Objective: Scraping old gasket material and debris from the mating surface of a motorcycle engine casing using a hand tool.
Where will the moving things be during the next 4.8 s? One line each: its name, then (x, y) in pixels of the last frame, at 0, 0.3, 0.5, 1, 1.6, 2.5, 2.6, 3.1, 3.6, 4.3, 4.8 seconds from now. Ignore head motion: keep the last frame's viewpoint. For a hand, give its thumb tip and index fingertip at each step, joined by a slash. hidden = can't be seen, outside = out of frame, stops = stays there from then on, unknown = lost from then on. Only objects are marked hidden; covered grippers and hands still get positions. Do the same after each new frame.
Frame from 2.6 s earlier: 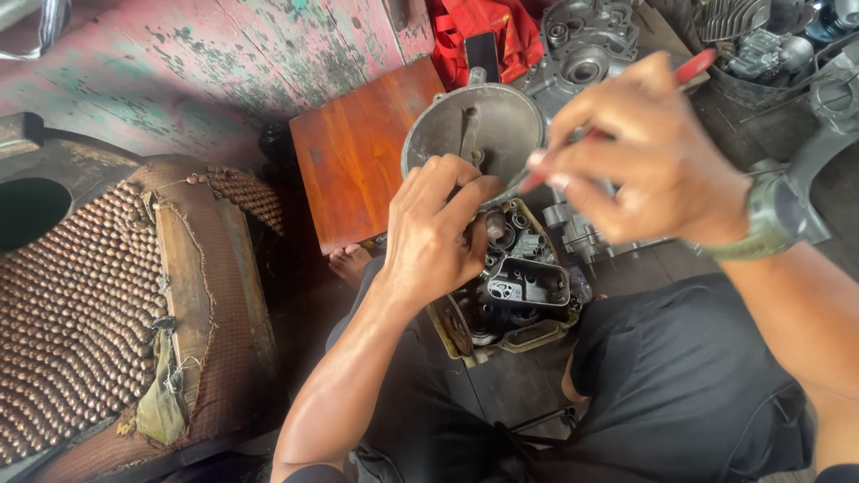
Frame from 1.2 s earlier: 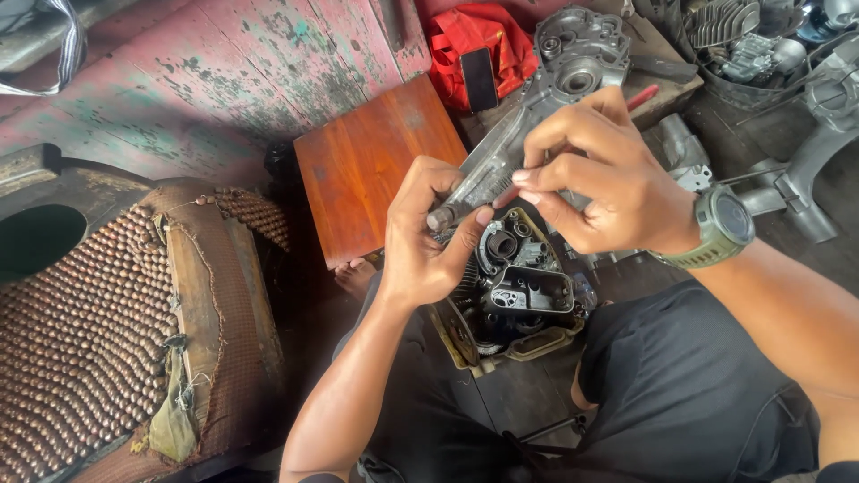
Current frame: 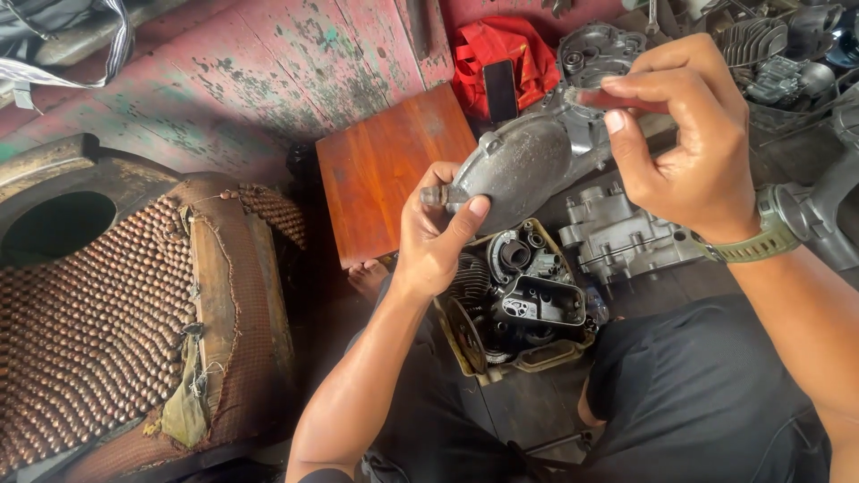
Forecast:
grey metal engine cover: (518, 169) (515, 170) (512, 175) (517, 188) (524, 190) (514, 193) (512, 189) (515, 194) stops
red scraper tool: (638, 102) (632, 107) (626, 112) (609, 135) (613, 144) (619, 139) (627, 130) (614, 142) (609, 148) stops
left hand: (481, 202)/(471, 192) (479, 202)/(469, 193) (471, 208)/(461, 197) (487, 207)/(471, 207) (507, 219)/(478, 214) (495, 222)/(469, 215) (492, 220)/(464, 214) (499, 219)/(469, 217) (499, 218)/(471, 216) (502, 221)/(474, 215) (503, 226)/(472, 221)
right hand: (619, 100)/(612, 85) (619, 109)/(607, 89) (613, 114)/(602, 95) (573, 150)/(580, 150) (571, 171)/(574, 171) (572, 159)/(584, 171) (582, 146)/(588, 148) (566, 164)/(579, 174) (567, 169)/(571, 173) stops

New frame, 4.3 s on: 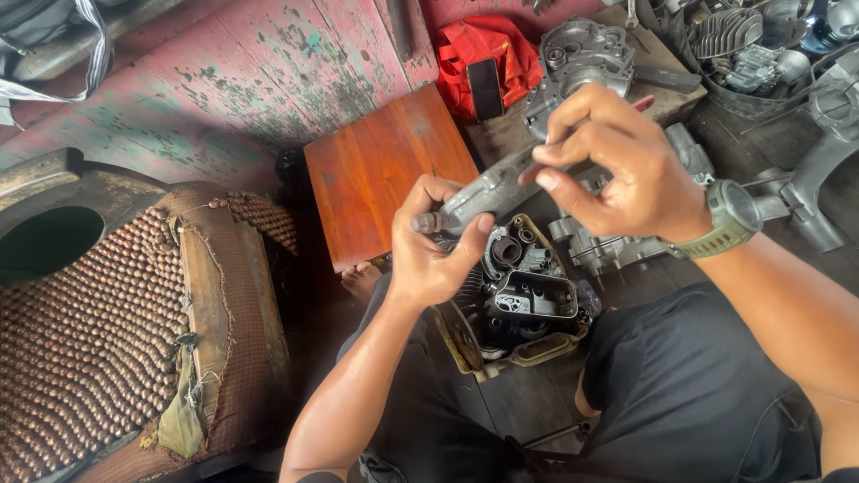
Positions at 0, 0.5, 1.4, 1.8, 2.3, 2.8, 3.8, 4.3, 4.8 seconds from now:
red scraper tool: (585, 141) (584, 145) (582, 150) (578, 155) (591, 138) (595, 134) (608, 132) (599, 138) (584, 151)
left hand: (487, 218)/(460, 214) (487, 223)/(458, 219) (491, 223)/(459, 220) (495, 225)/(463, 222) (485, 220)/(455, 215) (486, 218)/(463, 211) (504, 213)/(473, 208) (506, 216)/(475, 212) (508, 219)/(478, 217)
right hand: (543, 171)/(553, 163) (548, 171)/(555, 165) (544, 174)/(562, 174) (534, 190)/(549, 188) (547, 164)/(558, 163) (553, 160)/(564, 159) (561, 156)/(577, 156) (554, 168)/(568, 168) (542, 185)/(549, 182)

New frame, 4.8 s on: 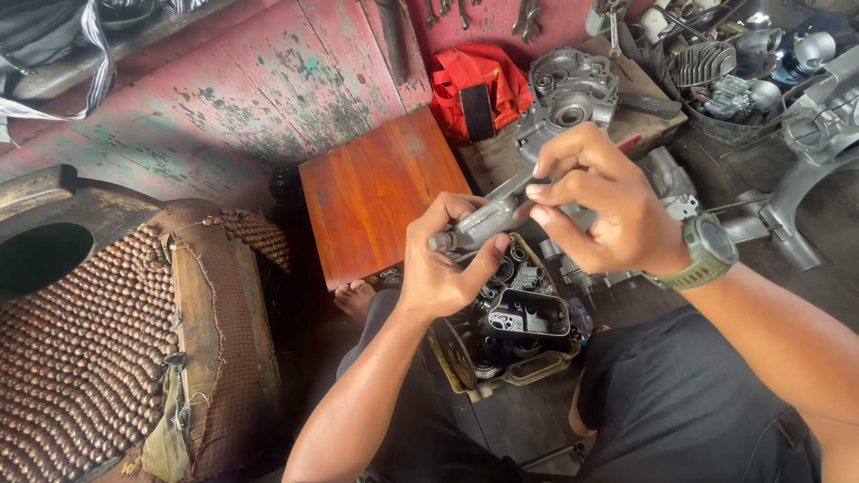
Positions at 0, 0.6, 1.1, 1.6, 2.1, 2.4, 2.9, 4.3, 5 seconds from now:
grey metal engine cover: (497, 213) (497, 214) (501, 212) (504, 203) (504, 201) (504, 203) (504, 207) (497, 193) (488, 185)
red scraper tool: (577, 176) (583, 170) (584, 172) (603, 152) (601, 141) (604, 144) (591, 155) (576, 179) (586, 174)
left hand: (505, 240)/(475, 237) (503, 242)/(473, 239) (509, 240)/(474, 236) (502, 239)/(472, 237) (496, 238)/(465, 238) (498, 240)/(467, 240) (500, 239)/(469, 235) (507, 232)/(484, 227) (498, 222)/(465, 226)
right hand: (537, 207)/(543, 205) (548, 197)/(549, 197) (537, 198)/(552, 201) (558, 161)/(571, 162) (556, 161)/(559, 157) (561, 161)/(569, 165) (545, 181)/(560, 185) (511, 210)/(527, 215) (536, 184)/(539, 172)

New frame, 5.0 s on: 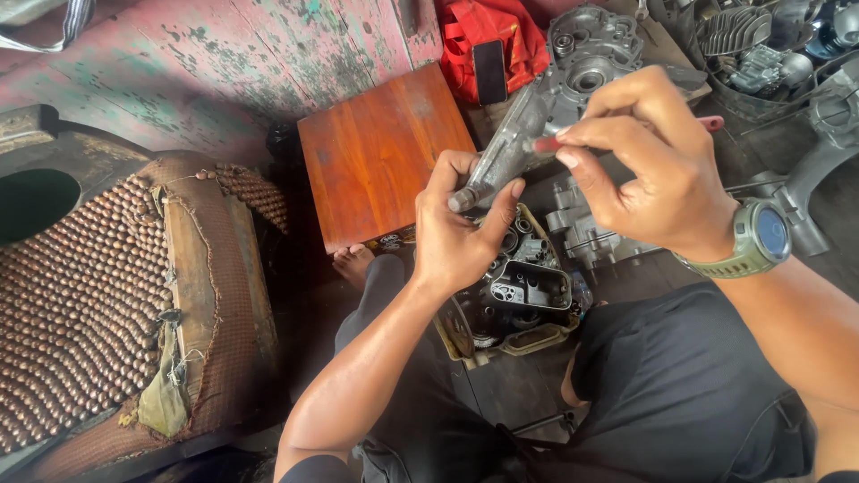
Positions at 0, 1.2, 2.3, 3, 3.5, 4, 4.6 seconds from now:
grey metal engine cover: (510, 145) (512, 150) (485, 162) (494, 186) (495, 184) (509, 182) (520, 191)
red scraper tool: (624, 134) (644, 86) (625, 87) (598, 141) (593, 148) (609, 150) (586, 155)
left hand: (519, 186)/(482, 189) (463, 166)/(458, 171) (415, 190)/(432, 161) (425, 202)/(430, 187) (425, 195)/(440, 175) (440, 181)/(421, 112) (511, 202)/(512, 186)
right hand: (566, 144)/(569, 131) (638, 78)/(627, 60) (642, 94)/(623, 79) (585, 164)/(567, 137) (573, 176)/(561, 150) (585, 176)/(569, 148) (571, 177)/(557, 146)

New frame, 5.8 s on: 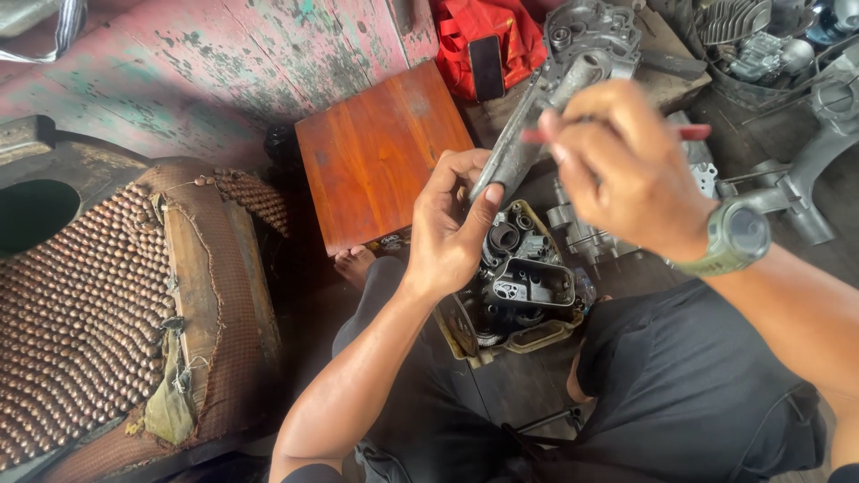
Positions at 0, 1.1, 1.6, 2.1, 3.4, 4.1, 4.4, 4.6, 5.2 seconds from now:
grey metal engine cover: (517, 150) (521, 148) (527, 144) (520, 130) (535, 157) (528, 168) (525, 171) (511, 160) (485, 154)
red scraper tool: (611, 134) (631, 124) (610, 146) (578, 171) (643, 112) (612, 126) (592, 138) (590, 130) (547, 153)
left hand: (495, 187)/(498, 164) (499, 195)/(501, 176) (501, 192)/(502, 172) (476, 179)/(484, 158) (518, 194)/(501, 194) (541, 202)/(512, 192) (533, 196)/(502, 203) (519, 188)/(489, 200) (507, 193)/(478, 185)
right hand: (546, 135)/(570, 149) (565, 132)/(563, 124) (540, 165)/(548, 156) (522, 188)/(518, 174) (594, 131)/(599, 111) (575, 139)/(577, 111) (562, 156)/(558, 127) (552, 154)/(548, 105) (548, 164)/(542, 138)

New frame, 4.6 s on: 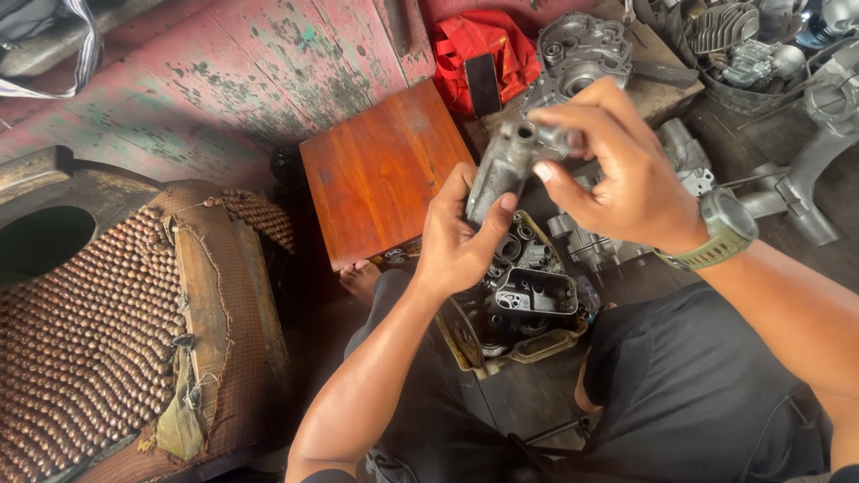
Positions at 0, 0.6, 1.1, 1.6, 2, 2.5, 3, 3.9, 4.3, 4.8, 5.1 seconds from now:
grey metal engine cover: (501, 172) (475, 167) (484, 183) (480, 182) (482, 181) (481, 180) (487, 182) (489, 182) (489, 179) (488, 181) (482, 183)
red scraper tool: (574, 141) (535, 164) (527, 175) (522, 174) (524, 180) (521, 182) (529, 175) (530, 166) (525, 195) (535, 170) (532, 170)
left hand: (509, 198)/(481, 210) (497, 203)/(470, 197) (509, 211)/(484, 210) (508, 215)/(480, 209) (507, 210)/(486, 203) (507, 212)/(486, 204) (514, 214)/(488, 208) (516, 212)/(482, 212) (514, 211)/(493, 205) (514, 210)/(487, 209) (513, 210)/(485, 209)
right hand: (540, 165)/(533, 119) (537, 174)/(529, 150) (529, 177)/(524, 183) (527, 178)/(536, 184) (537, 185)/(536, 175) (533, 185)/(534, 184) (537, 175)/(540, 173) (536, 166)/(554, 179) (534, 198)/(545, 198) (544, 168)/(564, 182) (543, 168)/(569, 189)

